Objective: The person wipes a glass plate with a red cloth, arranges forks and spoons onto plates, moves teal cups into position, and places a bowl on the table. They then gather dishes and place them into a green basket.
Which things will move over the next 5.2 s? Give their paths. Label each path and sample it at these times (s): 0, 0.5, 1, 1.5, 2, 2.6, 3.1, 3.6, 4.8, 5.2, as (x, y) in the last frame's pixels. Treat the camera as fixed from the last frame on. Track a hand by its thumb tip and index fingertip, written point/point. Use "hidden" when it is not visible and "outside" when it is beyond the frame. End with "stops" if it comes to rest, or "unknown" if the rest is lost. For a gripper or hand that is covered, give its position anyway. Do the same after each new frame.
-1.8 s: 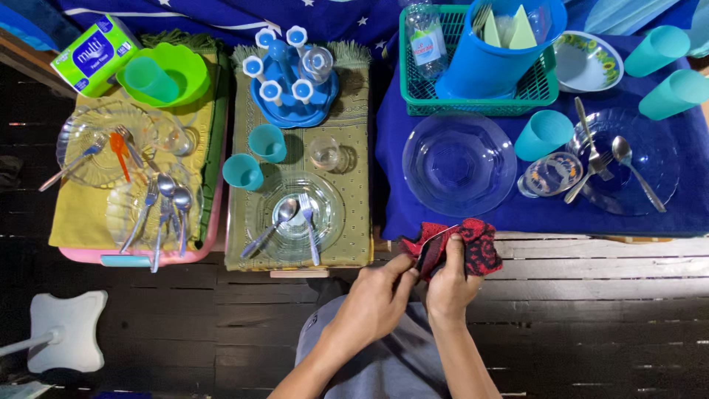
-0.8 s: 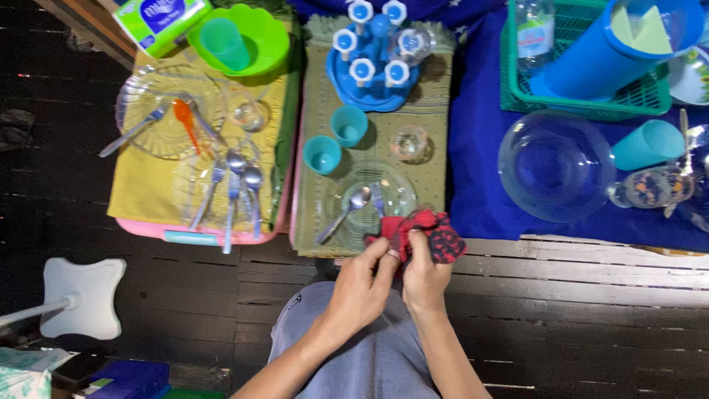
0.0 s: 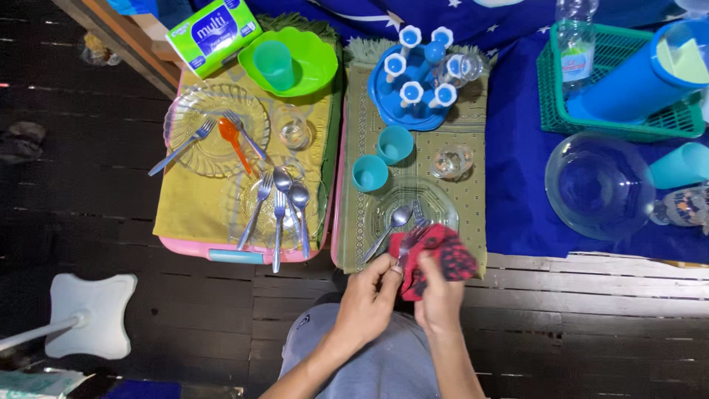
red and black patterned cloth: (440, 259) (440, 261) (465, 253) (436, 257) (436, 256) (438, 254) (441, 253) (449, 252) (437, 257) (444, 252)
left hand: (397, 266)/(396, 275) (402, 273)/(401, 277) (386, 263)/(386, 264) (395, 269)/(395, 274) (398, 267)/(396, 273) (399, 263)/(399, 266) (398, 268)/(401, 270) (399, 268)/(402, 266) (394, 267)/(398, 269) (395, 266)/(397, 270)
right hand: (427, 251)/(433, 239) (427, 252)/(433, 249) (464, 242)/(476, 237) (428, 254)/(430, 241) (427, 257)/(431, 242) (435, 249)/(434, 238) (441, 248)/(446, 229) (454, 248)/(464, 228) (440, 249)/(437, 224) (450, 245)/(447, 220)

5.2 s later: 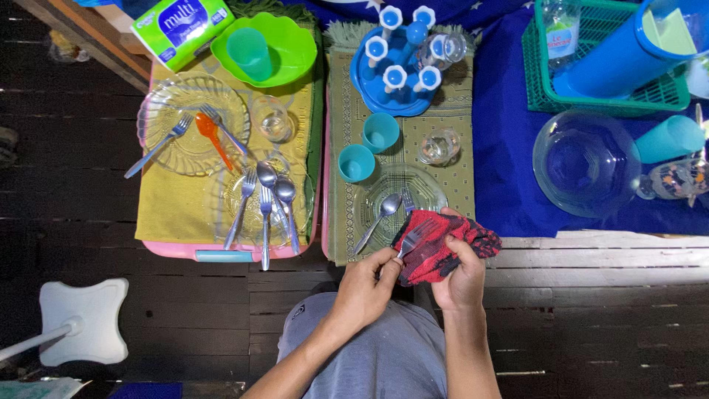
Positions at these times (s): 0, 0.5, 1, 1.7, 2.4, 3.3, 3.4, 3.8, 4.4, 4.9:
red and black patterned cloth: (444, 244) (455, 241) (437, 251) (448, 244) (435, 249) (424, 241) (424, 244) (442, 244) (448, 243) (430, 247)
metal fork: (400, 255) (403, 256) (403, 256) (402, 258) (402, 259) (399, 242) (401, 245) (416, 257) (402, 247) (400, 267)
left hand: (397, 260)/(399, 264) (399, 262)/(401, 267) (401, 261)/(402, 264) (400, 263)/(402, 268) (398, 264)/(398, 271) (396, 249)/(390, 253) (398, 252)/(391, 255) (413, 264)/(403, 263) (399, 256)/(390, 261) (400, 271)/(392, 278)
right hand: (450, 237)/(446, 212) (471, 231)/(465, 210) (448, 236)/(431, 215) (467, 231)/(450, 209) (452, 233)/(428, 216) (453, 242)/(425, 222) (456, 245)/(425, 223) (444, 232)/(444, 230) (475, 234)/(462, 218) (440, 232)/(446, 224)

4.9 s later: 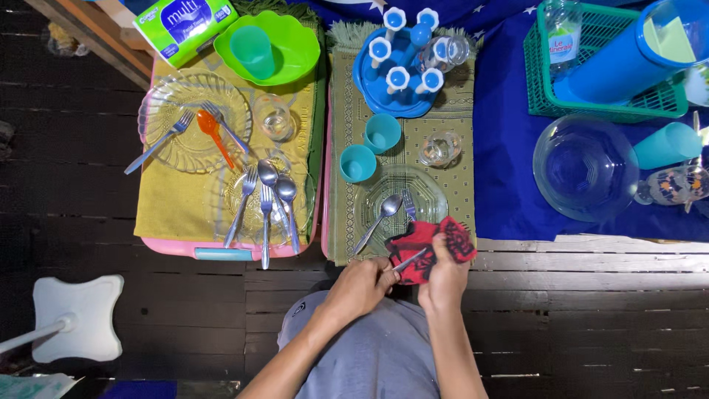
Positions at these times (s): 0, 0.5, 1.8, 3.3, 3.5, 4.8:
red and black patterned cloth: (430, 247) (495, 251) (460, 263) (454, 265) stops
metal fork: (400, 267) (388, 259) (362, 203) stops
left hand: (399, 271)/(391, 278) (361, 275)/(374, 276) (346, 211)/(347, 210) (346, 209)/(342, 209) (345, 209)/(341, 209) (345, 210)/(332, 201)
right hand: (440, 232)/(445, 224) (516, 241)/(519, 238) (482, 251)/(481, 242) (474, 250)/(473, 243) stops

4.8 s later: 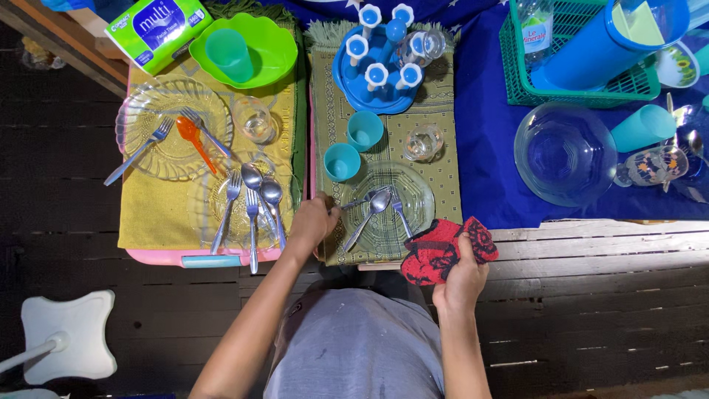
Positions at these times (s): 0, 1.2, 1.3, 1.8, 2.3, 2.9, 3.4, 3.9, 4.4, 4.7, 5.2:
red and black patterned cloth: (446, 250) (430, 239) (427, 239) (498, 247) (575, 225) (567, 158) (542, 137) (530, 136) (520, 179) (543, 195) (565, 163)
left hand: (337, 208)/(324, 201) (405, 237)/(416, 218) (403, 228)/(416, 219) (480, 234)/(475, 240) (554, 227)/(555, 221) (525, 190)/(499, 159) (518, 192)/(495, 160) (520, 191)/(495, 160) (513, 186)/(493, 161) (509, 191)/(495, 164) (508, 196)/(495, 168)
right hand: (466, 232)/(462, 226) (425, 244)/(431, 214) (423, 247)/(429, 216) (499, 253)/(491, 229) (581, 260)/(602, 222) (553, 182)/(567, 153) (533, 159)/(546, 130) (526, 159)/(527, 130) (527, 192)/(511, 174) (551, 209)/(537, 195) (555, 182)/(573, 157)

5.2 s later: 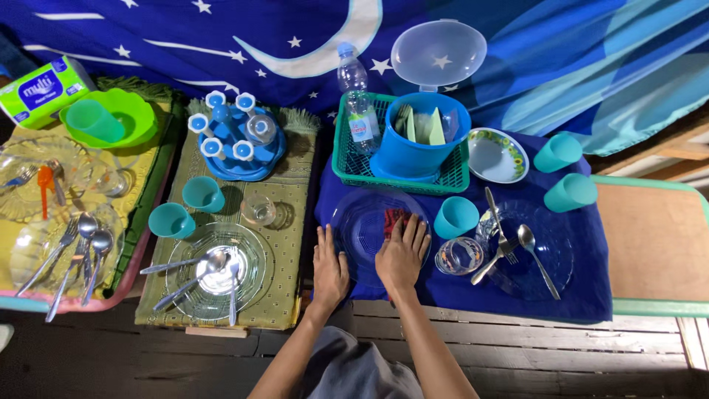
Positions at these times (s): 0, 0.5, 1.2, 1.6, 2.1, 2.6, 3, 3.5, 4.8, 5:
red and black patterned cloth: (395, 224) (391, 205) (393, 196) (378, 191) (375, 191) (365, 191) (361, 197) (366, 193) (351, 195) (354, 195)
left hand: (341, 253)/(325, 226) (343, 251)/(325, 222) (347, 226)/(334, 196) (346, 224)/(334, 194) (345, 222)/(334, 192) (343, 223)/(333, 193) (346, 223)/(326, 195) (346, 222)/(330, 194) stops
right hand: (387, 242)/(403, 218) (381, 223)/(400, 199) (385, 213)/(401, 190) (374, 209)/(383, 185) (373, 207)/(380, 184) (365, 211)/(369, 186) (366, 214)/(370, 189) (370, 215)/(374, 190) (359, 212)/(361, 188) (360, 213)/(360, 190)

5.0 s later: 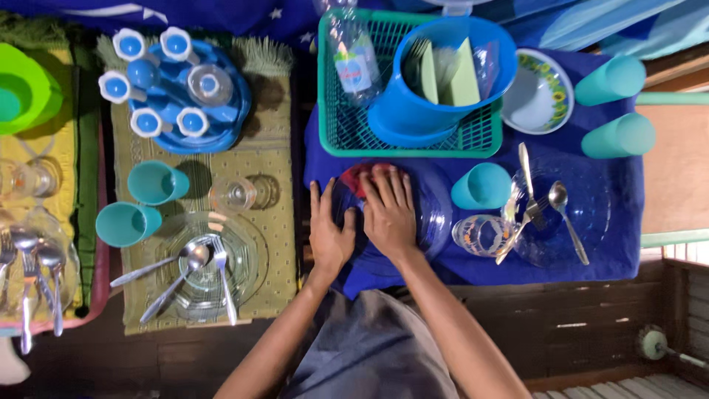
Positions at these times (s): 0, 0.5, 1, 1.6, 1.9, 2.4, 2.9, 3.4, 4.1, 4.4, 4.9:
red and black patterned cloth: (359, 180) (362, 178) (352, 183) (357, 178) (363, 175) (372, 175) (358, 177) (357, 182) (345, 192) (388, 237) (353, 212)
left hand: (349, 210)/(330, 178) (347, 211)/(330, 180) (339, 209)/(328, 181) (332, 208)/(324, 180) (334, 209)/(324, 180) (335, 211)/(318, 183) (336, 212)/(320, 183) (338, 212)/(324, 184) (333, 209)/(322, 183) stops
right hand: (369, 201)/(367, 173) (370, 199)/(369, 169) (364, 202)/(358, 175) (367, 198)/(366, 169) (367, 198)/(368, 167) (375, 198)/(378, 168) (371, 199)/(372, 169) (373, 200)/(372, 171) (359, 217)/(352, 186) (398, 260)/(392, 229) (359, 239)/(353, 215)

